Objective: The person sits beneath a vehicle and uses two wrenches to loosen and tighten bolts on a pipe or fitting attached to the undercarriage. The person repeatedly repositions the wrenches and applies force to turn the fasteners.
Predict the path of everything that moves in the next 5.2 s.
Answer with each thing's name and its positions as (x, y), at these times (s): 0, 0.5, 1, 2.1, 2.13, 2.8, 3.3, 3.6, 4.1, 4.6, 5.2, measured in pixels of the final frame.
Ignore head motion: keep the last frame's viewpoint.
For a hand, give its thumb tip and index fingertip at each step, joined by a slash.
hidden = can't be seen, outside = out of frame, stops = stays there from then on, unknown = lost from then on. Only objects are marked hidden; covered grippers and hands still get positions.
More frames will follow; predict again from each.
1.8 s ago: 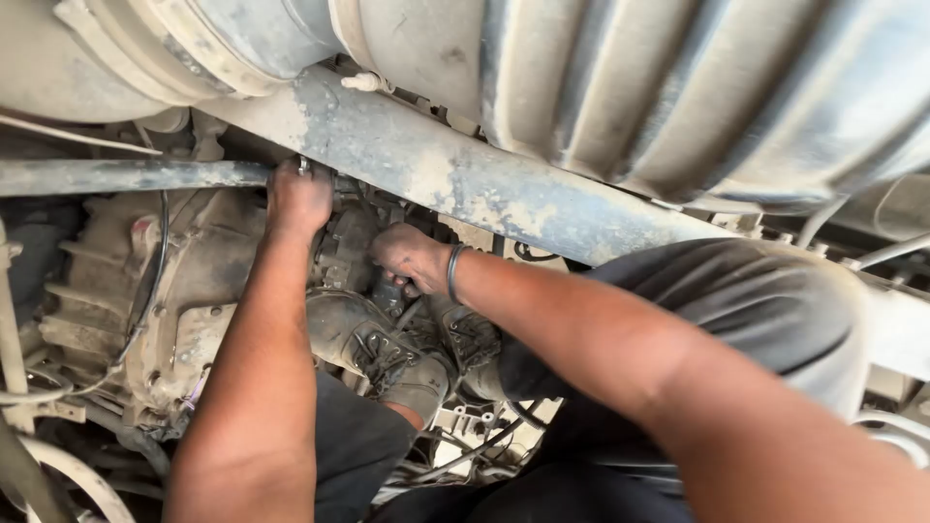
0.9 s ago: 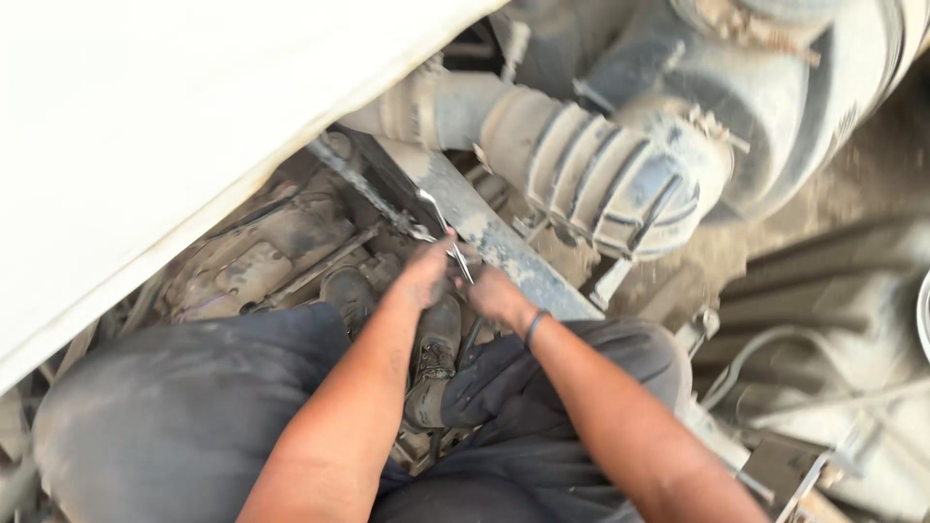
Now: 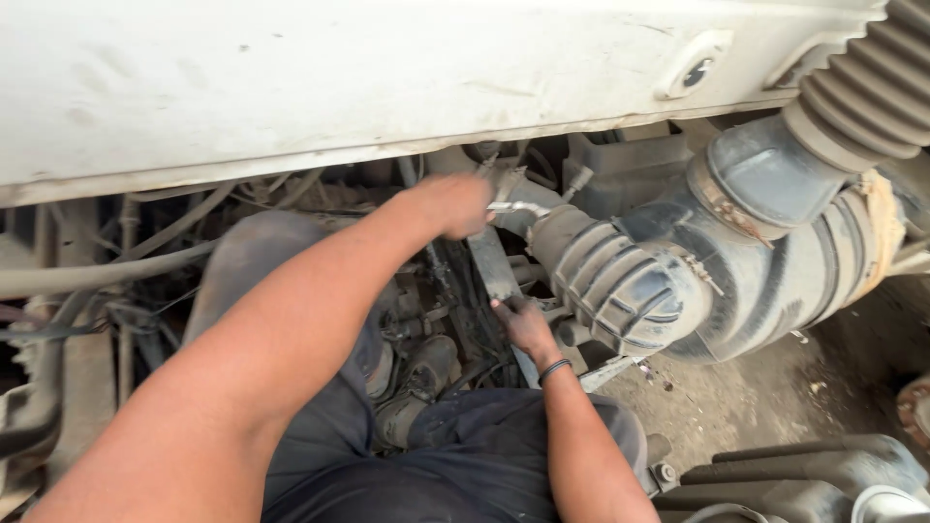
bunch of silver ring and open-end spanners: (487, 209) (469, 197) (412, 222) (348, 275) (353, 267) (477, 219) (478, 220) (473, 213) (480, 214) (487, 223) (502, 306)
left hand: (491, 217)/(477, 207) (465, 214)/(448, 211) (414, 231)/(401, 230) (343, 285)/(342, 281) (349, 276)/(347, 273) (465, 223)/(471, 224) (478, 224)/(472, 232) (485, 210)/(484, 216) (490, 218)/(481, 220) (488, 230)/(484, 226) (497, 304)/(497, 304)
right hand: (494, 300)/(501, 311) (496, 314)/(500, 326) (452, 316)/(464, 318) (485, 310)/(495, 316) (486, 310)/(496, 316) (494, 295)/(502, 303) (497, 285)/(505, 292) stops

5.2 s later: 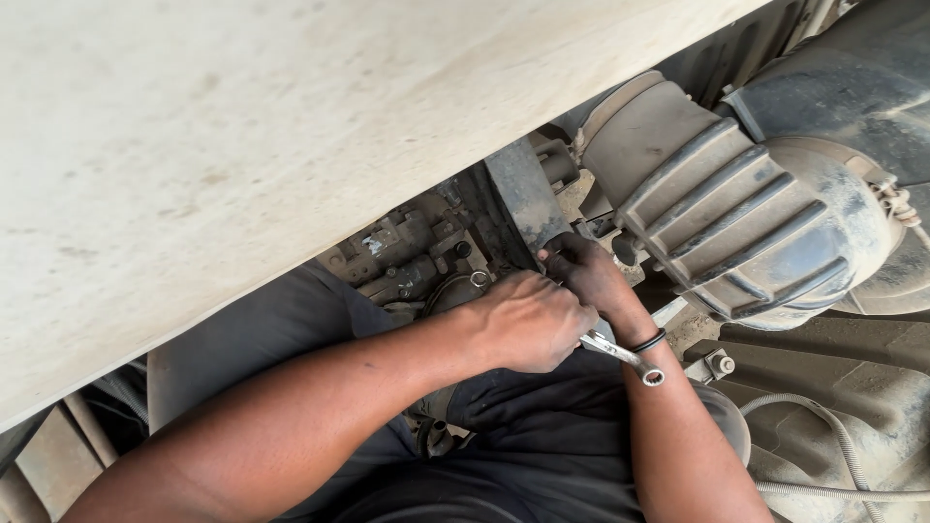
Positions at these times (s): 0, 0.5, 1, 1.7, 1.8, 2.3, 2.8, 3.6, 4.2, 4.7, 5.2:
bunch of silver ring and open-end spanners: (573, 331) (565, 328) (557, 325) (525, 322) (523, 322) (515, 262) (553, 205) (244, 205) (190, 309) hidden hidden
left hand: (565, 329)/(562, 325) (556, 329)/(551, 322) (554, 332)/(546, 322) (516, 334)/(512, 329) (516, 334)/(510, 328) (497, 256)/(502, 257) (519, 205)/(527, 210) (257, 212)/(248, 208) (212, 336)/(209, 338) (196, 326)/(187, 307) (235, 219)/(223, 204)
right hand: (541, 256)/(551, 258) (539, 252)/(549, 259) (539, 252)/(550, 260) (538, 251)/(546, 260) (537, 251)/(546, 260) (546, 255)/(544, 252) (546, 247)/(554, 254) (531, 255)/(534, 259) (516, 261)/(524, 264) (510, 262)/(522, 260) (438, 179)/(449, 183)

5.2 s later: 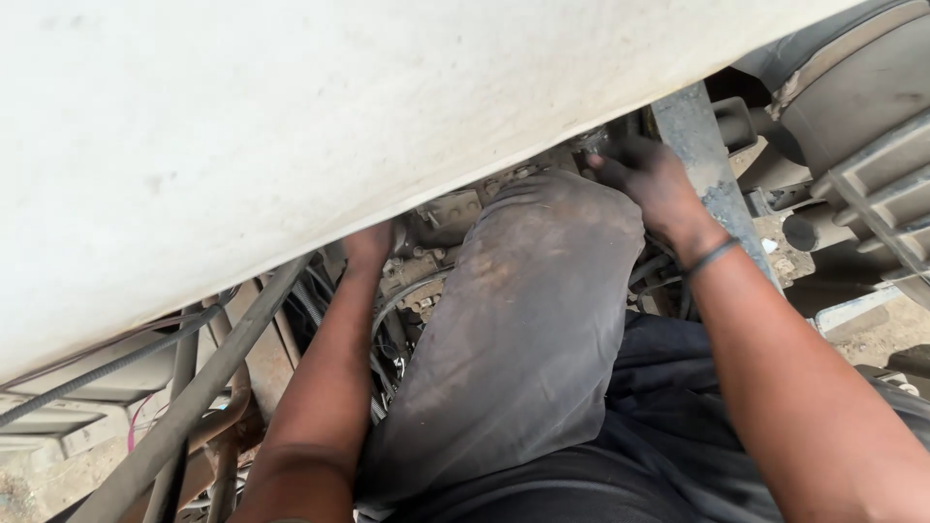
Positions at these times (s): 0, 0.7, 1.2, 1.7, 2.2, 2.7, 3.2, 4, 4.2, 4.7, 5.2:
large silver double open-end wrench: hidden (565, 166) (610, 210) (654, 253) (649, 256) (644, 259) (639, 242) (683, 240) (720, 216) (793, 200) (657, 224)
left hand: (389, 202)/(380, 188) (402, 179)/(412, 188) (383, 273)/(387, 279) (377, 288)/(371, 284) (372, 284)/(365, 283) (373, 284)/(364, 285) (386, 278)/(375, 279) (418, 231)/(407, 227) (461, 176)/(453, 171) outside (645, 236)/(636, 237)
right hand: (592, 162)/(603, 168) (587, 192)/(577, 190) (657, 260)/(647, 261) (646, 254)/(646, 250) (646, 257)/(641, 253) (635, 260)/(639, 258) (648, 269)/(651, 272) (675, 261)/(668, 257) (701, 254)/(702, 241) (754, 244)/(753, 226) (755, 238)/(761, 212)

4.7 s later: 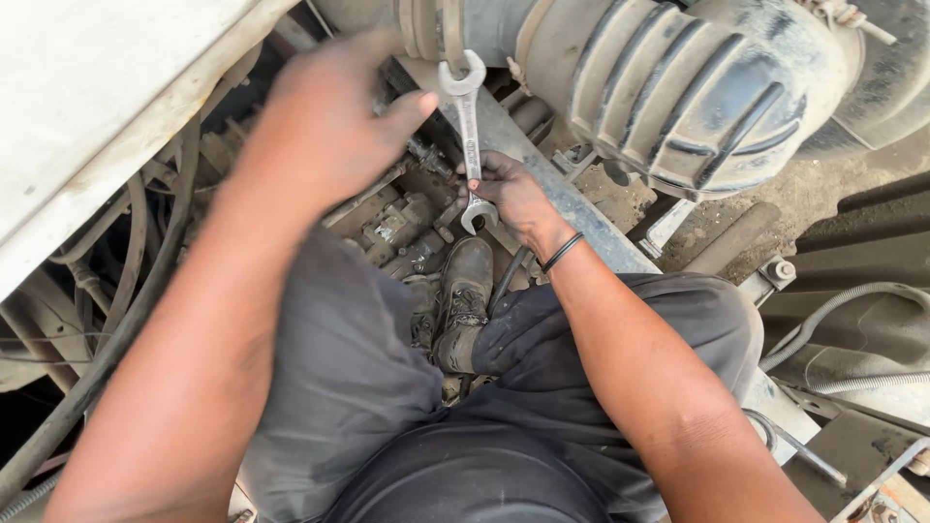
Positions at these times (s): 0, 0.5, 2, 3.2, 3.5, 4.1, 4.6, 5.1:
large silver double open-end wrench: (469, 142) (440, 202) (441, 206) (443, 197) (450, 191) (455, 200) (434, 204) (431, 205)
left hand: (423, 109)/(389, 47) (434, 214)/(432, 218) (438, 222)/(432, 225) (438, 202)/(446, 205) (449, 194)/(454, 197) (470, 214)/(468, 221) (430, 233)/(425, 230) (423, 230)/(419, 224)
right hand: (467, 183)/(459, 172) (485, 179)/(479, 160) (497, 156)/(508, 127) (495, 156)/(506, 126) (497, 153)/(507, 122) (507, 147)/(515, 125) stops

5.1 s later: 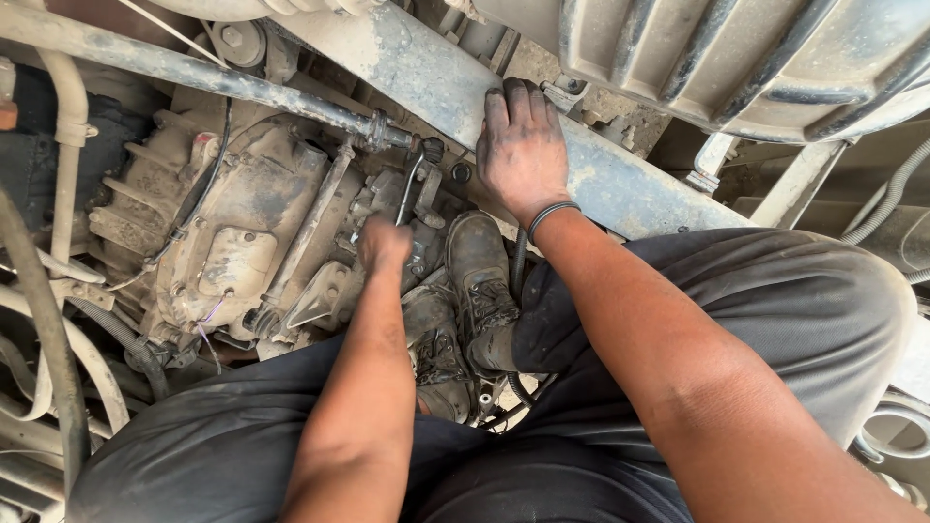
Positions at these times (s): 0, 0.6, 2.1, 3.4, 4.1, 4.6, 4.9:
large silver double open-end wrench: (405, 199) (404, 183) (492, 108) (491, 102) stops
left hand: (400, 233)/(394, 225) (417, 200)/(422, 183) (393, 130)/(388, 129) (397, 114)/(386, 108) (402, 104)/(393, 106) (402, 99)/(400, 95) (404, 99)/(404, 93)
right hand: (489, 133)/(498, 92) (442, 125)/(468, 99) (460, 108)/(456, 78) (455, 103)/(453, 67) stops

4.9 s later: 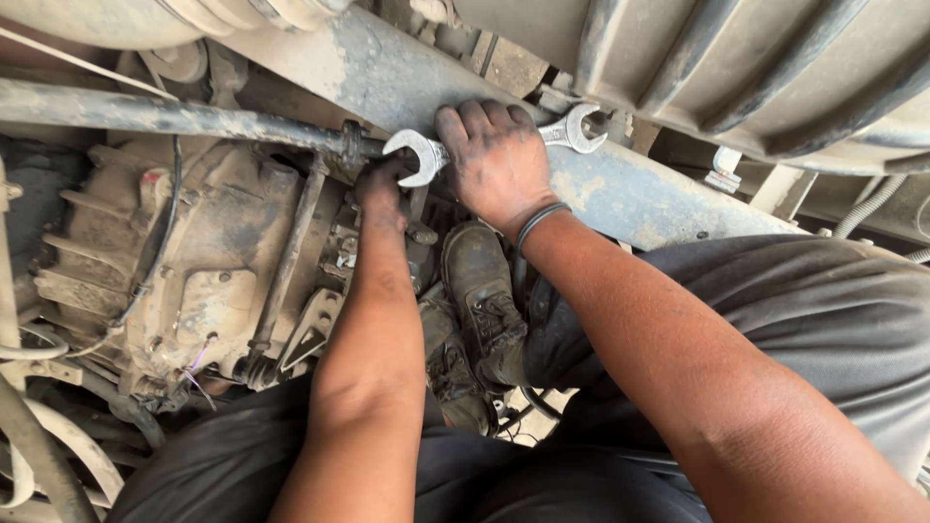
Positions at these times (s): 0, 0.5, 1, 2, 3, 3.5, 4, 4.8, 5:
large silver double open-end wrench: (496, 142) (492, 138) (493, 139) (491, 135) (494, 142) (488, 137) (487, 139) (493, 142) (471, 157)
left hand: (401, 149)/(400, 143) (398, 149)/(390, 150) (397, 148)/(392, 148) (401, 151)/(395, 147) (403, 157)/(401, 157) (397, 155)/(400, 154) (400, 152)/(391, 149) (385, 190)/(373, 189) (416, 222)/(413, 211)

